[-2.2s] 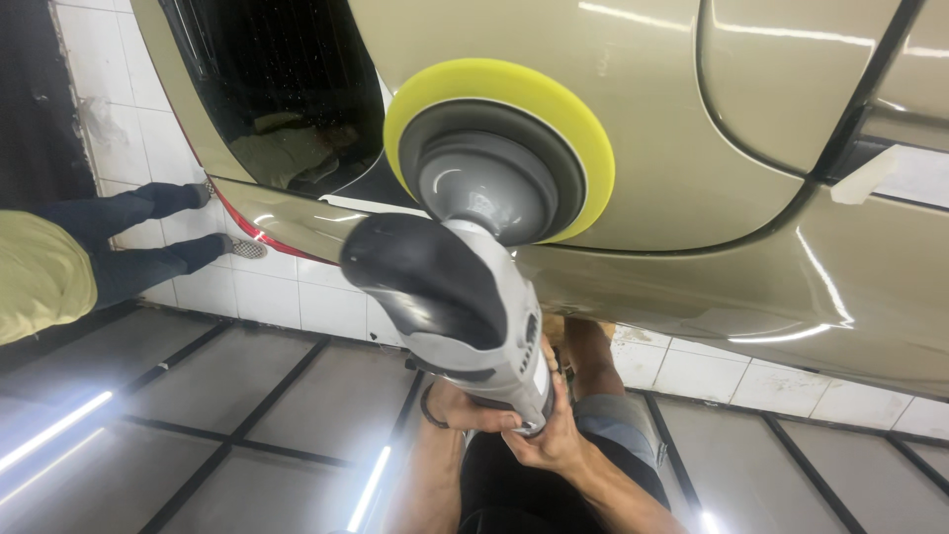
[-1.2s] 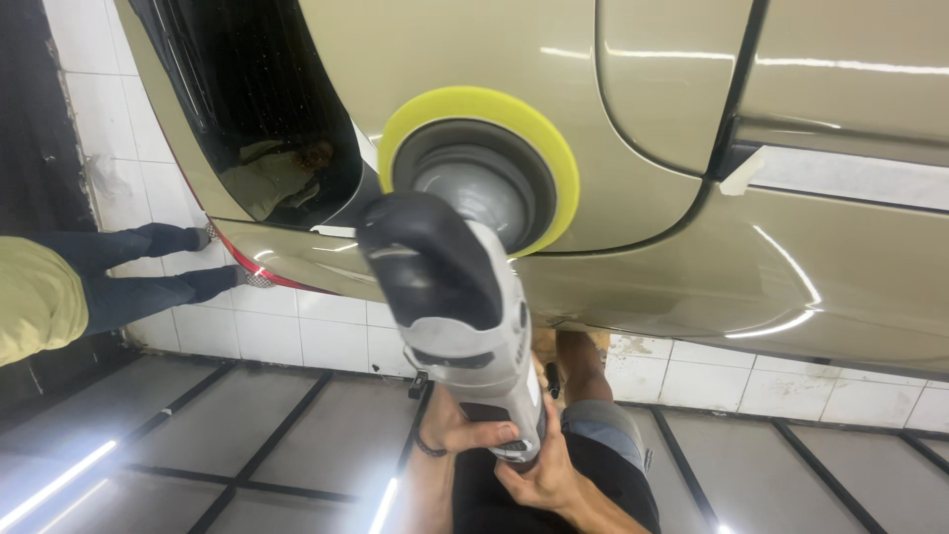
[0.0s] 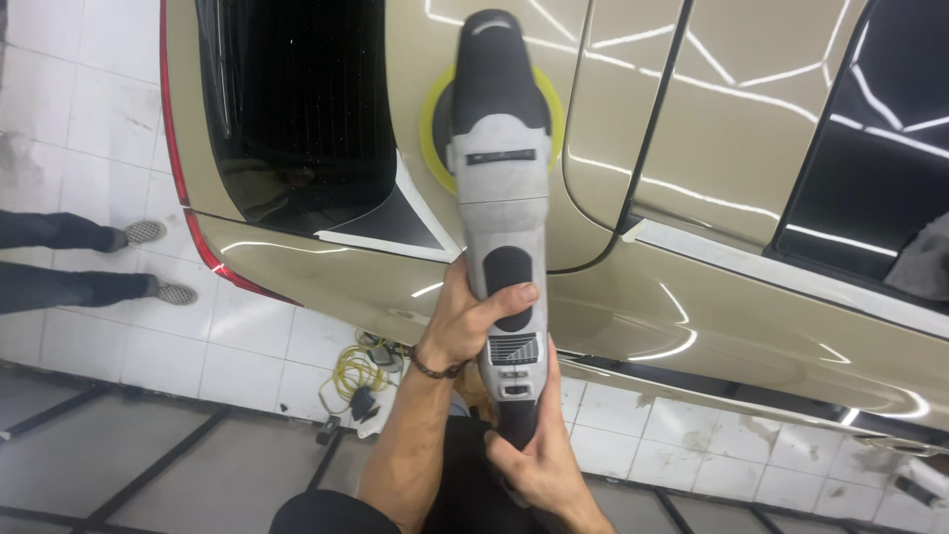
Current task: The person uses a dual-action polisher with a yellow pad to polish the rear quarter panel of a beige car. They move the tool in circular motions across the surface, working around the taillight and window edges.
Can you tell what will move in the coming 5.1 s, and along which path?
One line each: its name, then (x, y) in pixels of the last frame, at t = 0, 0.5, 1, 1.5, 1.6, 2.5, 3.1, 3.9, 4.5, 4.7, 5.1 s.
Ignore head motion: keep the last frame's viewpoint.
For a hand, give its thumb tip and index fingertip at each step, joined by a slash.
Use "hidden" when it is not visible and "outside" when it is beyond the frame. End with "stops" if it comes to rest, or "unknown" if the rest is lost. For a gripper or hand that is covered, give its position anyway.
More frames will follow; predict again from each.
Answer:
gray polisher with yellow pad: (503, 215) (489, 176) (468, 148) (596, 81) (573, 53) outside outside outside outside outside outside
left hand: (536, 297)/(522, 284) (509, 258)/(508, 247) (500, 226)/(494, 223) (622, 173)/(608, 178) (609, 148)/(597, 144) outside/(495, 13) outside outside outside outside outside
right hand: (493, 439)/(548, 342) (463, 399)/(517, 307) (469, 390)/(507, 289) (538, 346)/(569, 285) (528, 325)/(555, 255) (470, 222)/(490, 127) (553, 192)/(577, 126) (473, 146)/(488, 71) (573, 172)/(600, 97) (554, 147)/(579, 74) (486, 97)/(503, 26)

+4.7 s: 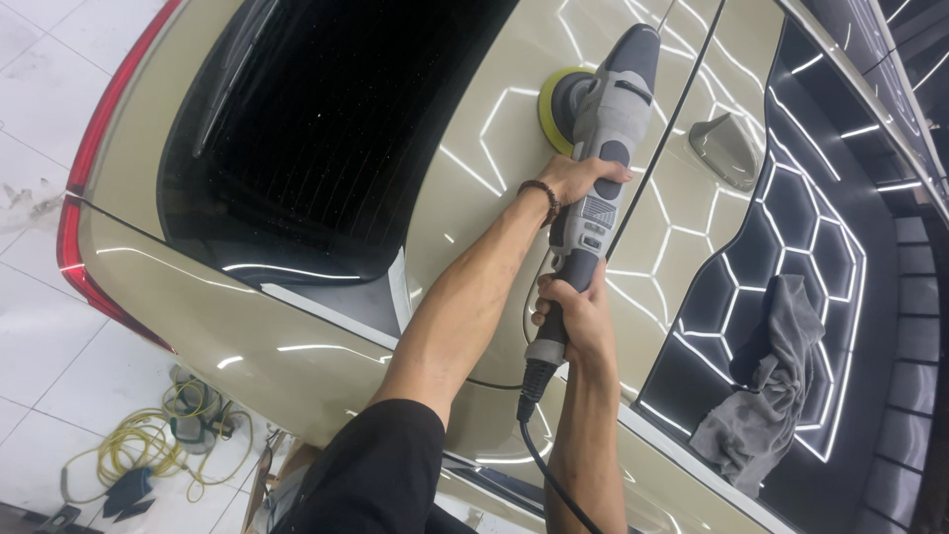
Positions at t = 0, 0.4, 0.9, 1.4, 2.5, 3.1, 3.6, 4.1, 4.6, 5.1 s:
gray polisher with yellow pad: (615, 131) (569, 73) (571, 64) (638, 101) (608, 46) (583, 33) (661, 103) (586, 62) (608, 99) (641, 141)
left hand: (629, 188)/(606, 191) (587, 128)/(571, 140) (591, 119)/(574, 133) (648, 157)/(625, 163) (622, 100)/(598, 110) (602, 91)/(581, 101) (673, 157)/(646, 159) (605, 120)/(580, 126) (624, 159)/(600, 160) (654, 201)/(624, 201)
right hand: (545, 298)/(570, 258) (514, 250)/(535, 210) (518, 246)/(541, 198) (566, 268)/(589, 227) (544, 215)/(570, 178) (528, 213)/(550, 172) (583, 260)/(605, 225) (531, 240)/(550, 199) (545, 277)/(565, 236) (563, 310)/(585, 273)

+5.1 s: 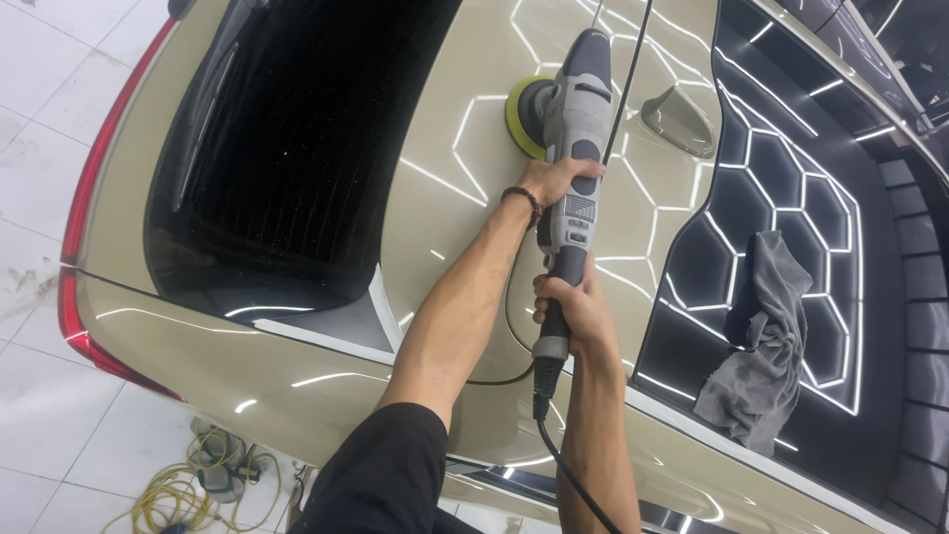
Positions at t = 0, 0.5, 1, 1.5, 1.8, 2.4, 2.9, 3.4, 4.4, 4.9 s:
gray polisher with yellow pad: (583, 129) (470, 120) (555, 185) (558, 192) (485, 141) (515, 156) (521, 153) (495, 179) (554, 184) (546, 93)
left hand: (605, 183)/(582, 188) (504, 175)/(487, 181) (576, 244)/(558, 246) (581, 250)/(562, 253) (514, 197)/(501, 202) (544, 210)/(530, 216) (547, 206)/(534, 215) (530, 232)/(515, 237) (581, 238)/(563, 241) (574, 149)/(551, 157)
right hand: (538, 300)/(554, 263) (453, 310)/(470, 254) (507, 369)/(527, 311) (508, 372)/(529, 319) (464, 333)/(486, 265) (488, 341)/(502, 291) (493, 338)/(507, 290) (487, 370)/(495, 310) (518, 366)/(535, 318) (518, 273)/(531, 225)

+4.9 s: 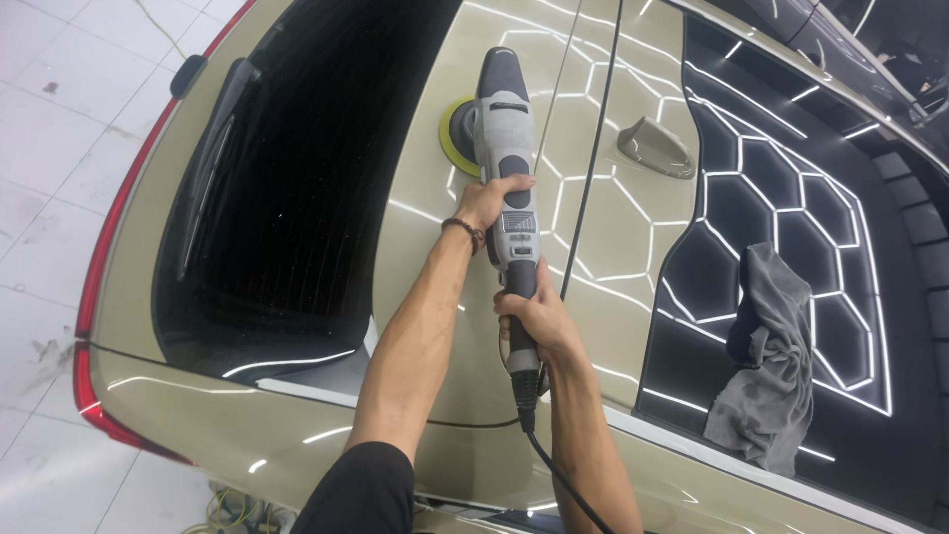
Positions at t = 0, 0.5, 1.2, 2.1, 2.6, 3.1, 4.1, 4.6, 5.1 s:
gray polisher with yellow pad: (509, 145) (567, 100) (523, 67) (511, 63) (527, 62) (507, 41) (557, 69) (513, 61) (501, 60)
left hand: (542, 194)/(525, 201) (597, 144)/(570, 150) (556, 108)/(529, 114) (544, 107)/(519, 112) (561, 106)/(532, 111) (541, 86)/(515, 92) (587, 114)/(561, 118) (543, 104)/(522, 111) (529, 106)/(509, 111)
right hand: (499, 319)/(509, 270) (552, 252)/(561, 214) (523, 218)/(531, 179) (514, 218)/(523, 177) (524, 214)/(533, 175) (508, 195)/(519, 154) (540, 219)/(552, 182) (507, 216)/(520, 174) (494, 217)/(520, 170)

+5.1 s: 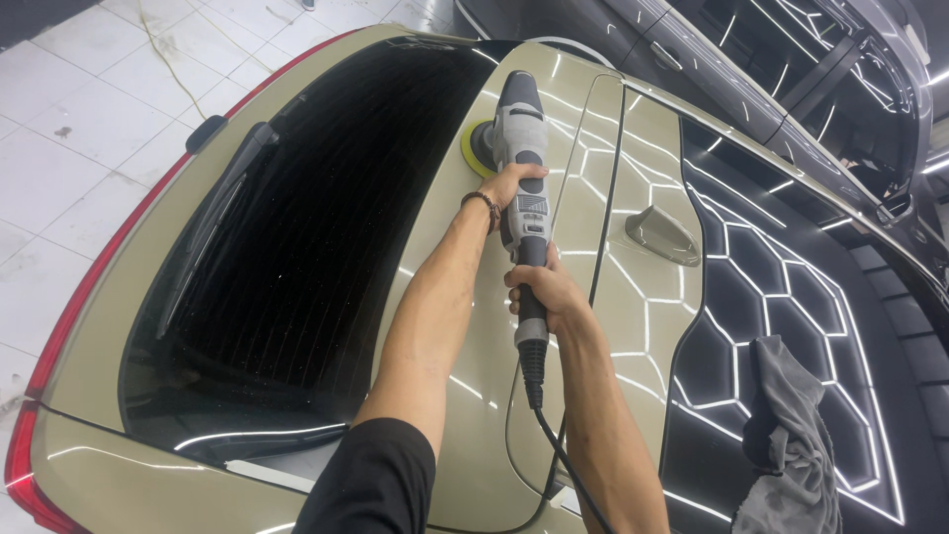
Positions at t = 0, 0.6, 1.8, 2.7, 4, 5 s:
gray polisher with yellow pad: (522, 144) (519, 146) (621, 171) (608, 188) (612, 254) (572, 357)
left hand: (548, 188)/(525, 190) (548, 190)/(523, 192) (647, 216)/(611, 215) (631, 230)/(607, 227) (621, 295)/(603, 289) (584, 413)/(561, 403)
right hand: (507, 294)/(533, 248) (506, 298)/(521, 253) (590, 307)/(603, 267) (573, 332)/(591, 287) (574, 427)/(600, 359) outside/(574, 483)

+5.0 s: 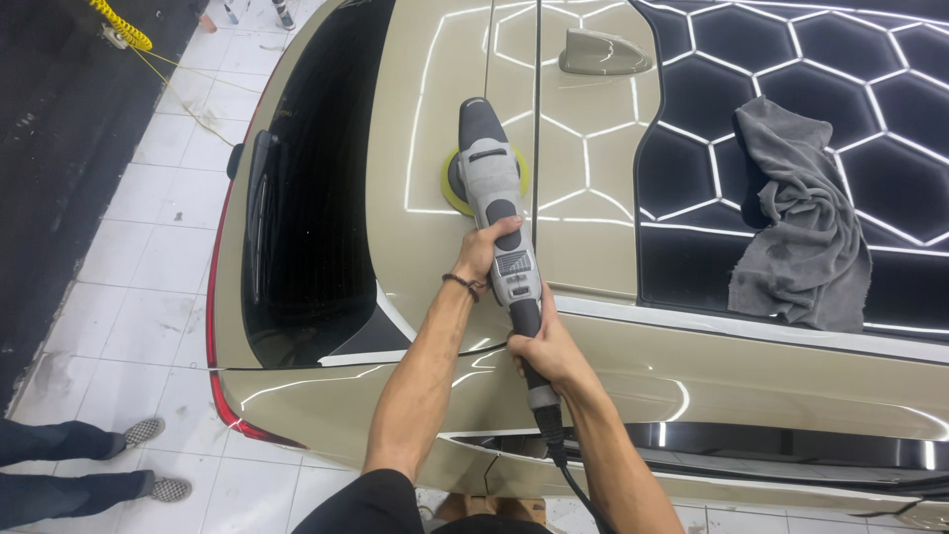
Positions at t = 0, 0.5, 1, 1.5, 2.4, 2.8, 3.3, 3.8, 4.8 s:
gray polisher with yellow pad: (492, 190) (437, 218) (483, 224) (504, 139) (508, 130) (462, 148) (465, 210) (472, 291) (476, 320)
left hand: (525, 232)/(518, 236) (472, 255)/(466, 263) (510, 270)/(501, 277) (527, 185)/(516, 192) (526, 178)/(516, 183) (484, 192)/(479, 198) (492, 255)/(487, 261) (500, 337)/(496, 343) (507, 371)/(505, 378)
right hand: (513, 356)/(532, 286) (477, 382)/(489, 307) (493, 398)/(519, 327) (492, 299)/(523, 241) (491, 287)/(522, 230) (468, 310)/(492, 249) (477, 380)/(501, 308) (499, 476)/(519, 383) (495, 513)/(525, 414)

